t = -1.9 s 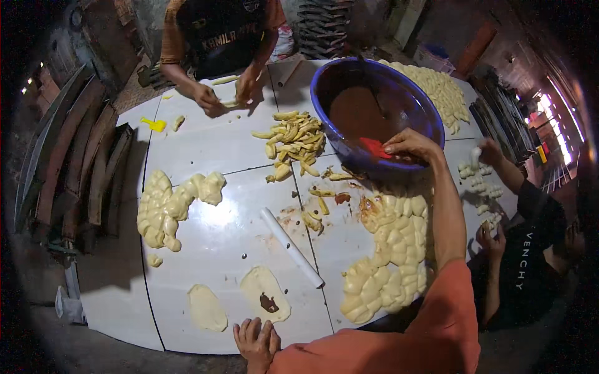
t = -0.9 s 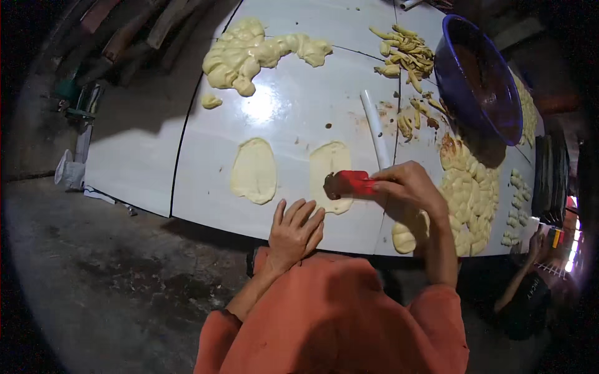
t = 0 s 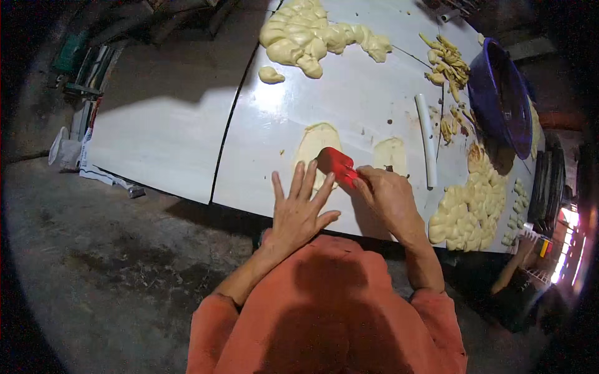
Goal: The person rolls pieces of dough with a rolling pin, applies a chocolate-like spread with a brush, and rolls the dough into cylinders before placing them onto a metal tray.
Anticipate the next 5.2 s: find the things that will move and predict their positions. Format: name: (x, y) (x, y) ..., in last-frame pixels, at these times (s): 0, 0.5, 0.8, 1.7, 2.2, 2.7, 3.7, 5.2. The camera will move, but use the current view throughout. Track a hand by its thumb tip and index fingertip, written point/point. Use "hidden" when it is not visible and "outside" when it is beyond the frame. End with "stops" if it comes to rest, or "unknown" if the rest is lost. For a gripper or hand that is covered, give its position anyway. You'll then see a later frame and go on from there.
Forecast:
red spatula: (343, 170) (354, 176) (355, 176) (522, 157) (515, 109) (351, 168) (473, 144) (343, 172)
right hand: (358, 181)/(361, 177) (366, 189)/(369, 180) (366, 185)/(367, 180) (514, 163)/(515, 163) (509, 117)/(506, 118) (365, 183)/(361, 174) (466, 152)/(466, 156) (349, 190)/(348, 180)

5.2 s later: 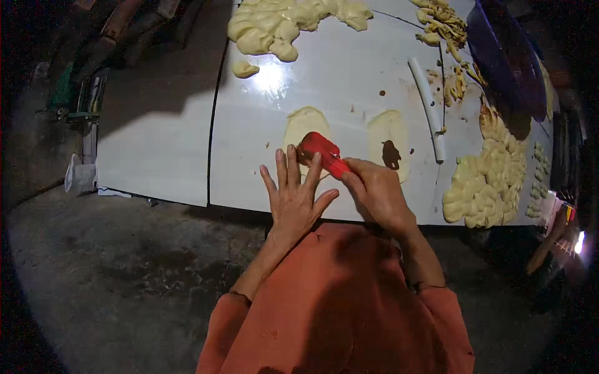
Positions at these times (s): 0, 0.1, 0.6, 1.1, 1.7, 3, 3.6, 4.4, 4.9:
red spatula: (328, 157) (334, 157) (371, 156) (467, 126) (470, 136) stops
banana slice: hidden hidden hidden hidden hidden (449, 100) (388, 161) hidden hidden
left hand: (335, 193)/(316, 154) (330, 187)/(308, 148) (317, 192)/(298, 155) (307, 186)/(287, 155) (302, 187)/(285, 158) (295, 189)/(283, 165) (320, 190)/(313, 168) (367, 163)/(363, 157) (364, 164)/(373, 150)
right hand: (344, 174)/(344, 163) (350, 174)/(352, 164) (388, 169)/(385, 157) (450, 137)/(465, 127) (490, 129)/(484, 124) (452, 105)/(453, 104) (398, 173)/(398, 161) (409, 147)/(405, 140) (399, 163)/(396, 148)

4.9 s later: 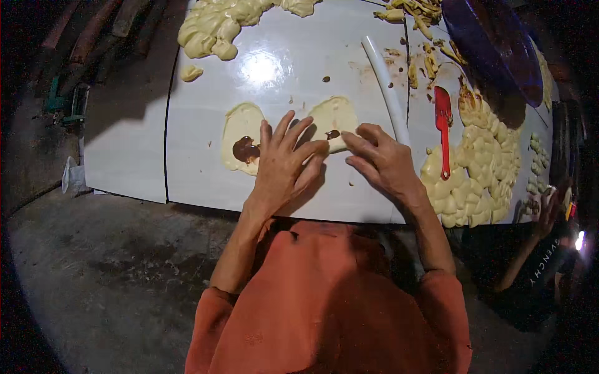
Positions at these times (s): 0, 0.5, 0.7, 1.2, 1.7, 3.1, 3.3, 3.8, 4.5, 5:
flattened dough piece: (333, 126) (333, 124) (334, 125) (332, 122) (335, 119) (335, 106) (330, 100) (342, 108) (346, 142) (346, 142)
banana slice: hidden hidden hidden hidden hidden hidden hidden hidden (422, 68) (433, 76)
white rolling pin: (387, 89) (387, 89) (387, 89) (387, 89) (387, 89) (387, 89) (387, 89) (381, 70) (394, 71) (394, 71)
left hand: (313, 158)/(322, 143) (325, 151)/(321, 140) (324, 161)/(322, 145) (318, 145)/(316, 131) (320, 139)/(325, 126) (321, 116)/(323, 100) (319, 105)/(316, 90) (322, 119)/(322, 111) (303, 160)/(306, 138) (236, 172)/(232, 160)
right hand: (354, 155)/(349, 139) (347, 143)/(346, 132) (348, 154)/(345, 140) (350, 144)/(350, 127) (351, 143)/(351, 119) (348, 120)/(344, 97) (346, 111)/(343, 86) (357, 117)/(355, 109) (420, 73)/(427, 71) (422, 74)/(429, 71)

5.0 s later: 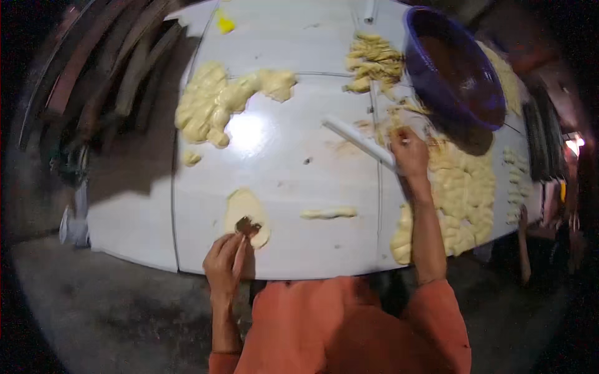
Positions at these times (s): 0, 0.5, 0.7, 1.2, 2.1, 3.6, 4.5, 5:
flattened dough piece: (246, 218) (246, 218) (246, 218) (247, 215) (246, 208) (246, 200) (246, 195) (244, 192)
banana slice: (401, 137) (259, 224) (253, 227) (257, 228) hidden hidden hidden hidden
left hand: (241, 243)/(237, 233) (246, 247)/(241, 239) (248, 246)/(243, 237) (247, 243)/(245, 238) (250, 231)/(248, 216) (243, 220)/(237, 207) (245, 208)/(241, 193) (241, 201)/(240, 189)
right hand: (391, 138)/(397, 131) (268, 229)/(266, 218) (261, 234)/(259, 225) (270, 243)/(268, 236) (266, 231)/(263, 218) (269, 213)/(266, 197) (265, 203)/(264, 191) (264, 200)/(258, 182)

